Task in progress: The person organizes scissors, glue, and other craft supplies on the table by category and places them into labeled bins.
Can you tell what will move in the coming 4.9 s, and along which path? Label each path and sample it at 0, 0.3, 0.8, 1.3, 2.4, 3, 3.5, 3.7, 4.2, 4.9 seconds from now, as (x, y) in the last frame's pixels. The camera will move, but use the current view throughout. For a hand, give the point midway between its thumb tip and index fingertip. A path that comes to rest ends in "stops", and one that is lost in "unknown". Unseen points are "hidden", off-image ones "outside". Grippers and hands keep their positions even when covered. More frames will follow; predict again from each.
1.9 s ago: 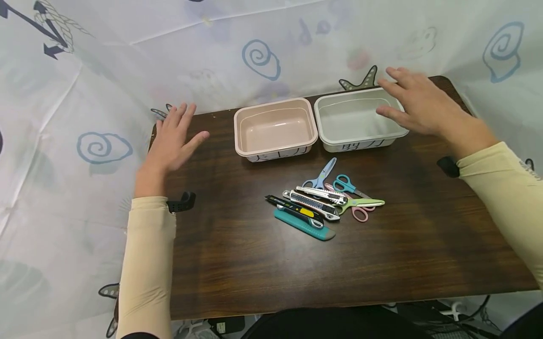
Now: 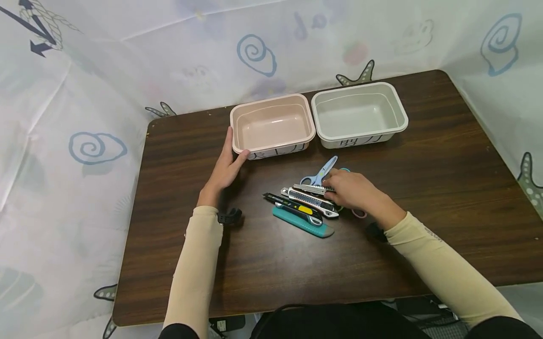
small white and silver utility knife: (317, 190) (318, 189) (319, 178) (302, 136) (285, 137) (282, 130) stops
right hand: (317, 193) (316, 190) (319, 181) (300, 138) (280, 140) (281, 140) (298, 161) (304, 182) (309, 199) (309, 200)

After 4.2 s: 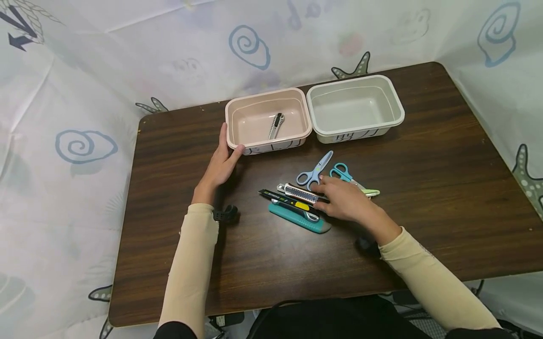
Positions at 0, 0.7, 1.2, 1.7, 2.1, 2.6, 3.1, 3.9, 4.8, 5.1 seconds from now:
large silver utility knife with dark grip: (307, 198) (307, 198) (306, 198) (307, 197) (309, 197) (306, 176) (297, 137) (280, 130) (275, 134) (273, 136)
right hand: (305, 196) (305, 197) (305, 197) (305, 198) (308, 198) (307, 178) (298, 137) (276, 125) (276, 142) (279, 142)

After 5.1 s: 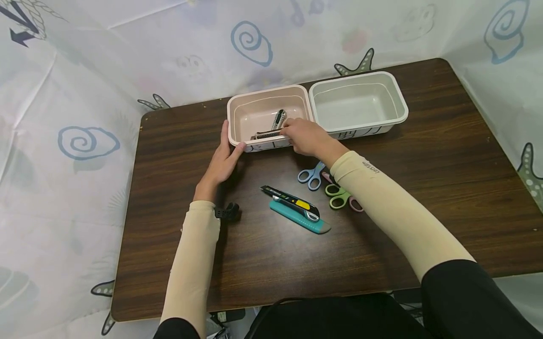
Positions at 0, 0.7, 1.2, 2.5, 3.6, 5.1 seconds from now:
black and yellow utility knife bunch: (292, 202) (292, 202) (292, 202) (290, 201) (291, 197) (279, 125)
right hand: (280, 139) (278, 138) (287, 165) (288, 208) (297, 201) (281, 126)

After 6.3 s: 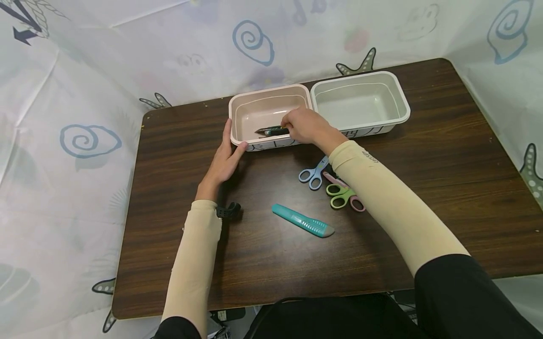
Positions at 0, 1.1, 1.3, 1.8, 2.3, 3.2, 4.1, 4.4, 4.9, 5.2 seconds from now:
teal utility knife: (303, 221) (303, 221) (303, 221) (303, 221) (302, 220) (301, 223) (295, 213) (292, 182) (288, 139) (287, 128)
right hand: (278, 126) (276, 127) (280, 133) (290, 185) (299, 220) (300, 227) (298, 216) (297, 187) (290, 146) (284, 132)

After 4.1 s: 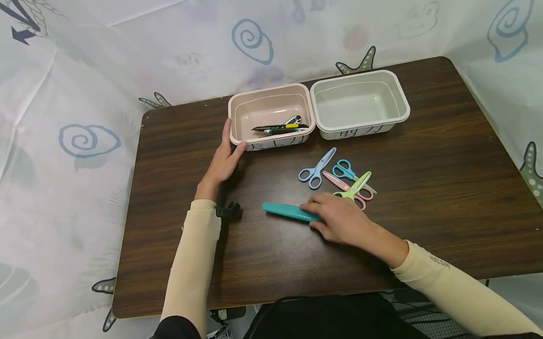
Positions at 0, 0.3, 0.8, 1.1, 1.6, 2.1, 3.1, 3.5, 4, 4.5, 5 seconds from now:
teal utility knife: (294, 213) (292, 182) (288, 138) (286, 127) (286, 124) (282, 125) stops
right hand: (297, 215) (297, 187) (289, 146) (284, 132) (280, 125) (278, 126) (281, 123) (287, 140) (317, 173) (337, 187) (343, 193)

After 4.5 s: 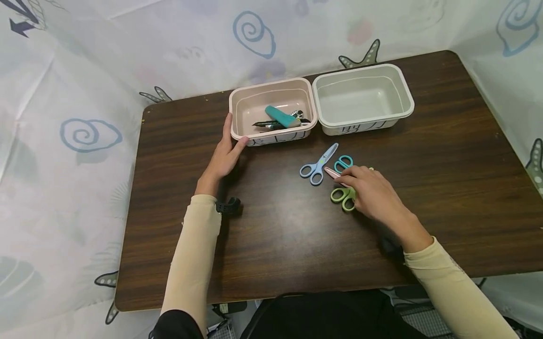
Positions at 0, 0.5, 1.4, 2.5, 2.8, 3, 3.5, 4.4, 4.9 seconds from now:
light green scissors: (350, 192) (351, 191) (352, 191) (359, 132) (358, 117) (358, 114) (354, 118) hidden hidden
right hand: (339, 184) (345, 190) (348, 192) (354, 130) (354, 116) (353, 112) (349, 111) (350, 109) (353, 108)

